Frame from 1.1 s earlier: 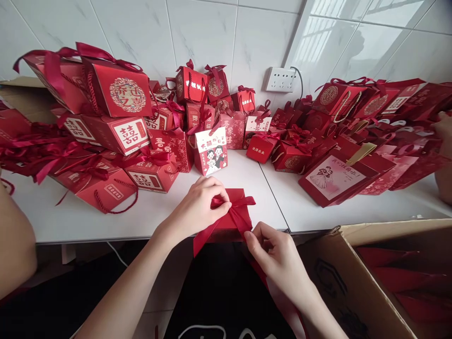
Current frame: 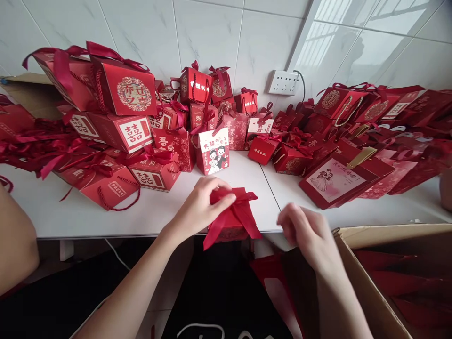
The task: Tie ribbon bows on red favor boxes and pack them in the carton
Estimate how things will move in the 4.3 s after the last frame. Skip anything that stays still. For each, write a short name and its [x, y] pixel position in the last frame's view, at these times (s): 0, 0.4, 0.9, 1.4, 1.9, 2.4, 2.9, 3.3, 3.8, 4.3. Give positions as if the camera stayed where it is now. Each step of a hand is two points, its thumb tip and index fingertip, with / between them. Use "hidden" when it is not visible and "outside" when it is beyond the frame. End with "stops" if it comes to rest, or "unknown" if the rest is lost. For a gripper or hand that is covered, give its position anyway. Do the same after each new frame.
red favor box with ribbon bow: [230, 215] [231, 215] [233, 216] [234, 216] [252, 215] [267, 221] [284, 223] [317, 228] [368, 248] [393, 260]
left hand: [229, 192]/[225, 194] [215, 194]/[199, 210] [212, 197]/[202, 217] [214, 198]/[210, 204] [268, 248]/[279, 257] [294, 271]/[304, 281] [311, 269]/[328, 281] [351, 279]/[370, 294] [417, 324]/outside outside
right hand: [281, 207]/[276, 235] [248, 191]/[255, 210] [255, 198]/[258, 213] [247, 241]/[253, 184] [252, 244]/[288, 192] [264, 256]/[315, 198] [281, 254]/[334, 201] [307, 258]/[377, 211] [345, 284]/outside [363, 291]/outside

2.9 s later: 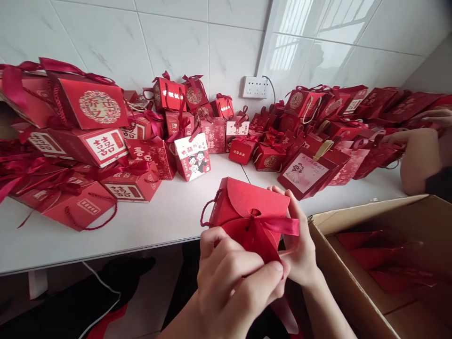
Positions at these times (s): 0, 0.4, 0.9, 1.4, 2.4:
red favor box with ribbon bow: [250, 218] [277, 219] [315, 229] [334, 236] outside
left hand: [269, 256]/[278, 264] [300, 259]/[310, 269] [345, 286]/[354, 301] [370, 302]/[386, 323] [358, 257]/[346, 261]
right hand: [253, 247]/[290, 193] [276, 248]/[323, 197] [305, 266]/[379, 212] [321, 269]/[419, 227] unknown

